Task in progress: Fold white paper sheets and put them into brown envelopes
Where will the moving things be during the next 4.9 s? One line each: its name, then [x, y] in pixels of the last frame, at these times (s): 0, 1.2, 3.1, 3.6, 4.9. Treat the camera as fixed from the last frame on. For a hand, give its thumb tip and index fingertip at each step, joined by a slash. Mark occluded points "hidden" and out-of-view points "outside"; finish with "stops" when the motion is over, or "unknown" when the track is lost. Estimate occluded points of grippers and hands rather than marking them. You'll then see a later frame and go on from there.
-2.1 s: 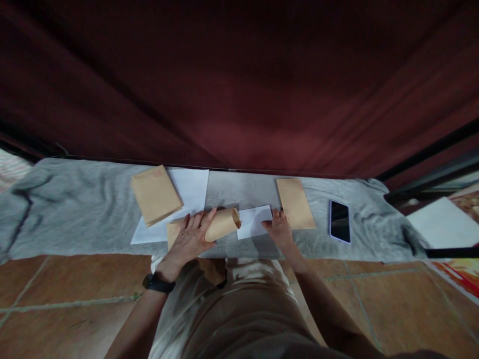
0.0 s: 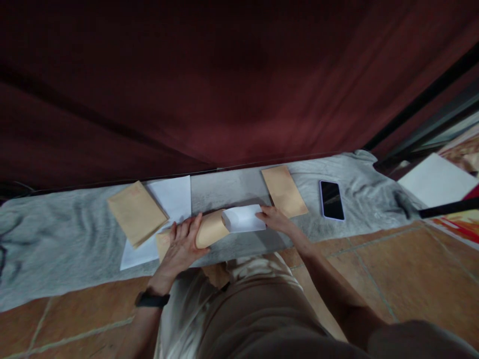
brown envelope: [193, 234] [205, 230] [217, 208] [220, 209] [228, 199]
left hand: [206, 244]/[200, 215] [217, 242]/[211, 211] [219, 228]/[219, 227] [232, 228]/[230, 225] [228, 226]/[220, 214]
right hand: [258, 215]/[259, 220] [240, 223]/[238, 229] unknown

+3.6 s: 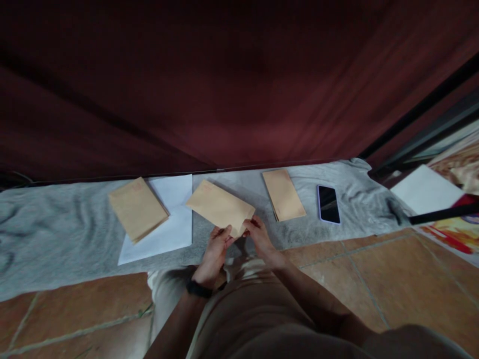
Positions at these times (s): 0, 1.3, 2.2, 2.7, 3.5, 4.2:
brown envelope: [222, 207] [229, 199] [232, 211] stops
left hand: [233, 226]/[230, 224] [228, 225]/[221, 213] [242, 207]/[240, 194] [242, 202]/[242, 190] [242, 227]/[244, 214] [237, 242]/[240, 230]

